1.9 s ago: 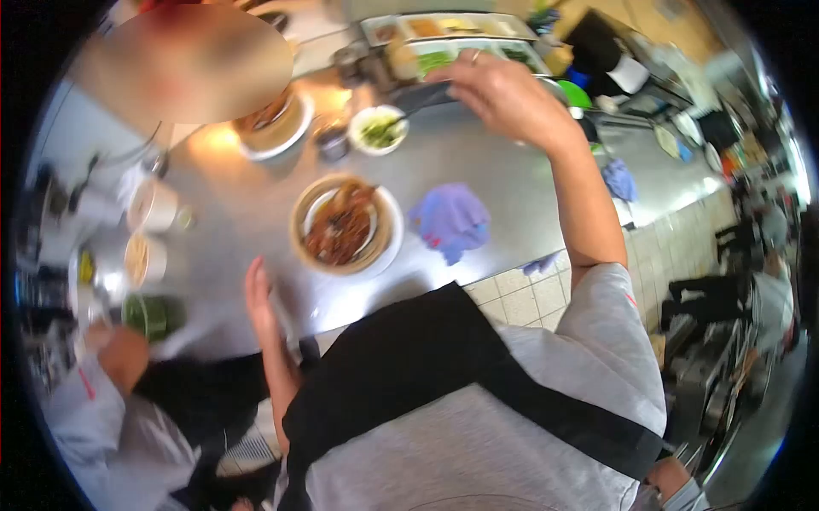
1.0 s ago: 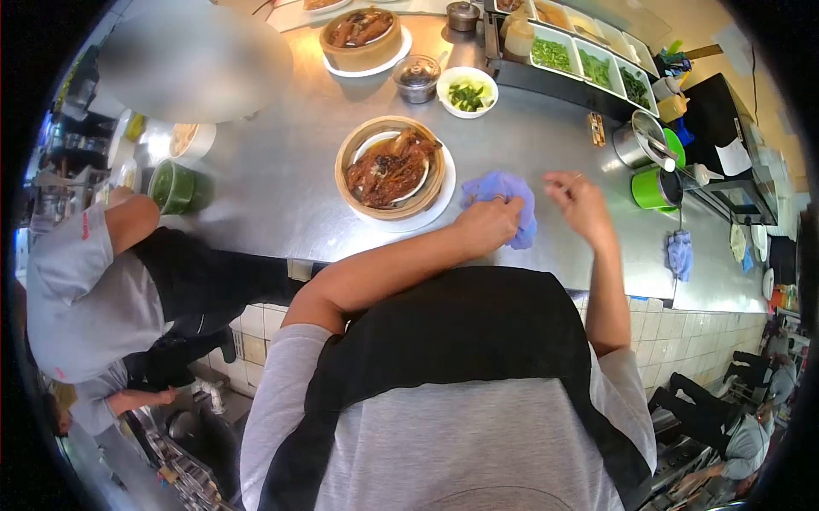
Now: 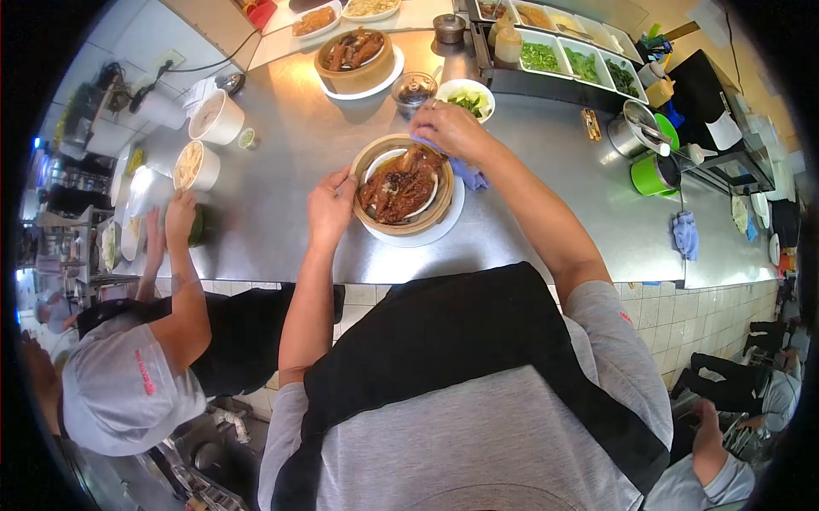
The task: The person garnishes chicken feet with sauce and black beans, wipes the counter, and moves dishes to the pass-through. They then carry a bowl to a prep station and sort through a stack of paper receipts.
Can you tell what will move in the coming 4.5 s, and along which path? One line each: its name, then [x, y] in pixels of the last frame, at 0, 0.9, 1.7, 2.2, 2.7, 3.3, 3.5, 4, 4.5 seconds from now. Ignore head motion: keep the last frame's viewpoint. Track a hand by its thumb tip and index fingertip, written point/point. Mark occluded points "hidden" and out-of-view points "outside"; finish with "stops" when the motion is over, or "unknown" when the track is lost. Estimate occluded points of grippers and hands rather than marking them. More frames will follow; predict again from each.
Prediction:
purple cleaning cloth: [466, 171] [490, 188] [489, 190] [577, 189] [577, 189] [577, 189] [577, 189] [577, 173] [581, 177]
bamboo steamer of chicken feet on a white plate: [402, 187] [403, 188] [402, 187] [402, 189] [374, 195] [327, 176] stops
left hand: [353, 177]/[351, 170] [351, 180]/[348, 172] [346, 178]/[347, 171] [351, 187]/[362, 188] [323, 209]/[333, 206] [275, 210]/[280, 207] [263, 214]/[266, 210] [263, 207]/[267, 207] [258, 203]/[260, 204]
right hand: [419, 132]/[417, 128] [487, 177]/[486, 169] [505, 178]/[496, 170] [498, 211]/[497, 190] [497, 192]/[493, 182] [425, 195]/[410, 177] [510, 176]/[505, 163] [564, 189]/[566, 168] [565, 180]/[572, 158]

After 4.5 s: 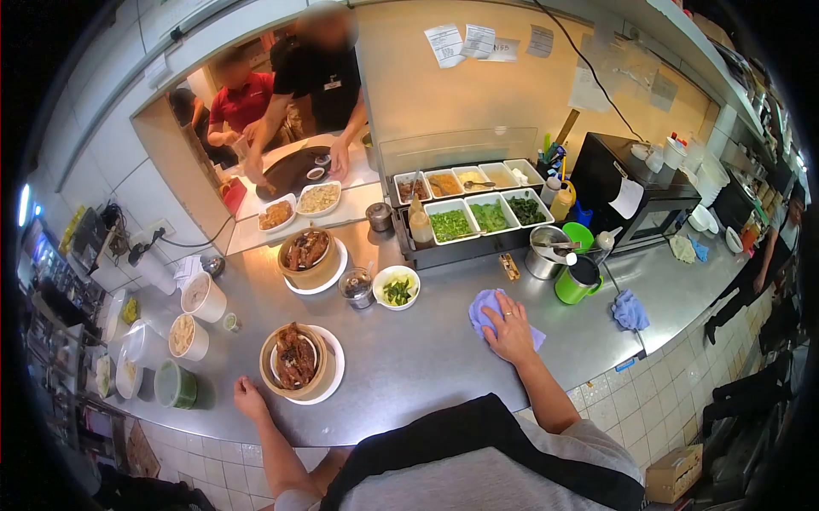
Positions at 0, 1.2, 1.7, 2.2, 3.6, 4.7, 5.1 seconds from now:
right hand: [487, 328]/[488, 308] [485, 325]/[486, 308] [485, 325]/[486, 308] [482, 325]/[485, 309] [482, 325]/[488, 311] [450, 80]/[443, 63] [445, 81]/[436, 64]

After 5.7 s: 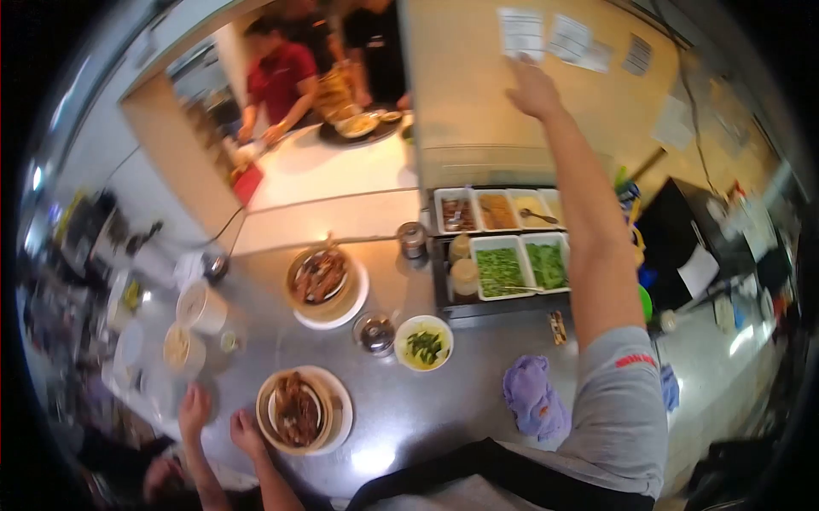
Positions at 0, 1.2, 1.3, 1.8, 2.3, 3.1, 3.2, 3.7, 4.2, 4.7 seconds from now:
bamboo steamer of chicken feet on a white plate: [324, 281] [324, 281] [324, 281] [324, 281] [324, 281] [324, 281] [324, 281] [326, 264] [331, 214] [332, 201]
stack of paper receipts: [188, 268] [185, 273] [196, 264] [199, 269] [157, 236] [486, 437] stops
left hand: [243, 411]/[246, 412] [191, 267]/[190, 268] [186, 263]/[184, 268] [185, 254]/[182, 254] [139, 253]/[139, 246] [480, 444]/[480, 426] [404, 372]/[378, 350] [293, 279]/[312, 269] [282, 232]/[303, 235] [386, 404]/[404, 388]
right hand: [514, 86]/[507, 57] [509, 390]/[513, 370] [510, 390]/[515, 371] [511, 393]/[517, 371] [514, 391]/[520, 373] [576, 417]/[572, 406] [569, 433]/[564, 425] [570, 448]/[571, 434] [568, 445]/[570, 433] [593, 411]/[596, 400]

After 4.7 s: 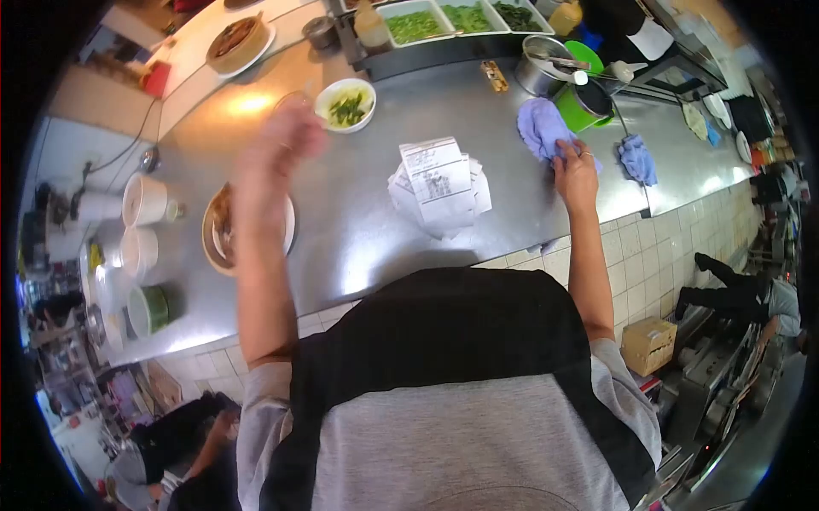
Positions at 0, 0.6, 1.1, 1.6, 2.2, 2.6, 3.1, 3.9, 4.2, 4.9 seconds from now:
stack of paper receipts: [439, 187] [428, 178] [424, 172] stops
left hand: [282, 118]/[305, 106] [412, 194]/[411, 184] [398, 194]/[401, 186] [396, 194]/[400, 188] [403, 208]/[410, 202] [412, 216]/[421, 210] [393, 202]/[409, 204] outside [335, 110]/[333, 97] [291, 166]/[287, 155]
right hand: [559, 157]/[559, 144] [440, 203]/[440, 183] [433, 208]/[436, 182] [427, 212]/[429, 185] [437, 187]/[433, 180] [429, 213]/[429, 194] [483, 144]/[493, 122] unknown

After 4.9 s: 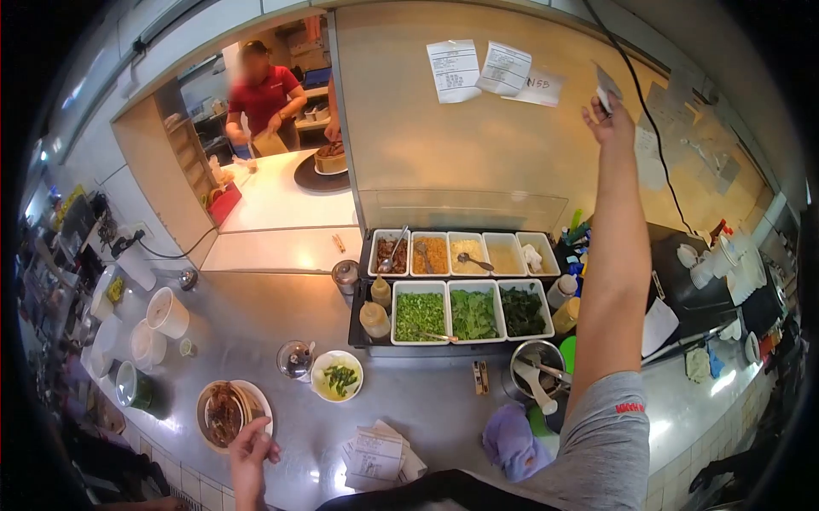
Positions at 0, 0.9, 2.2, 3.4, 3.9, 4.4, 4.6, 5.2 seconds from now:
stack of paper receipts: [381, 457] [381, 457] [381, 457] [360, 472] stops
single paper order ticket: [607, 87] [93, 277] [232, 447] hidden hidden hidden hidden hidden
left hand: [267, 437]/[268, 422] [107, 284]/[105, 274] [237, 456]/[247, 441] [332, 461]/[344, 436] [339, 478]/[348, 470] [339, 482]/[348, 466] [332, 487]/[341, 467] [333, 475]/[343, 463]
right hand: [607, 93]/[604, 93] [462, 437]/[470, 426] [425, 488]/[436, 476] [374, 482]/[372, 478] [386, 483]/[372, 479] [367, 488]/[366, 479] [361, 490]/[362, 483] [374, 478]/[374, 479]

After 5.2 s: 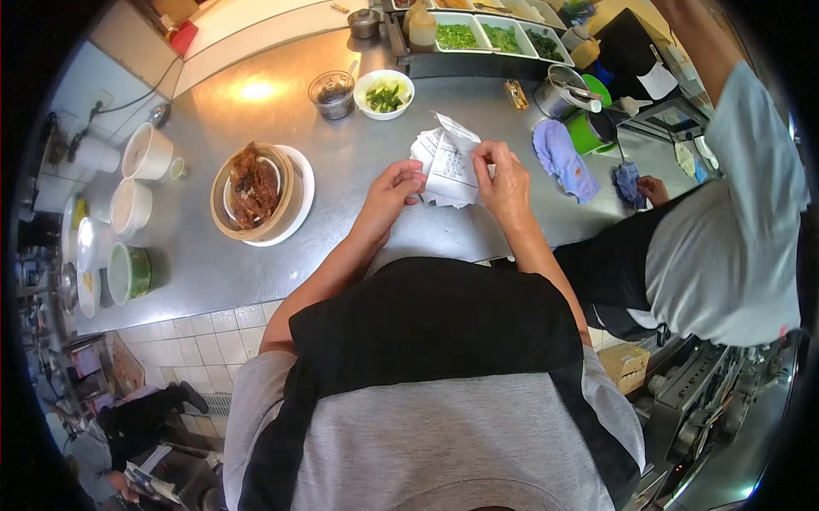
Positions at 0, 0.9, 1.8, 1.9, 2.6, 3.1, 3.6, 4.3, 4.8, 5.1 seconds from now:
left hand: [419, 181]/[423, 167] [406, 170]/[408, 153] [423, 177]/[423, 158] [428, 183]/[427, 165] [429, 192]/[428, 147] [429, 189]/[419, 154] [417, 170]/[416, 157] [423, 182]/[423, 171] [429, 176]/[429, 163] [422, 178]/[424, 169]
right hand: [476, 156]/[480, 152] [470, 173]/[474, 161] [458, 163]/[454, 149] [459, 168]/[446, 153] [459, 147]/[455, 137] [467, 161]/[460, 152] [466, 157]/[469, 151] [475, 172]/[462, 164] [463, 189]/[463, 169] [467, 176]/[469, 171]

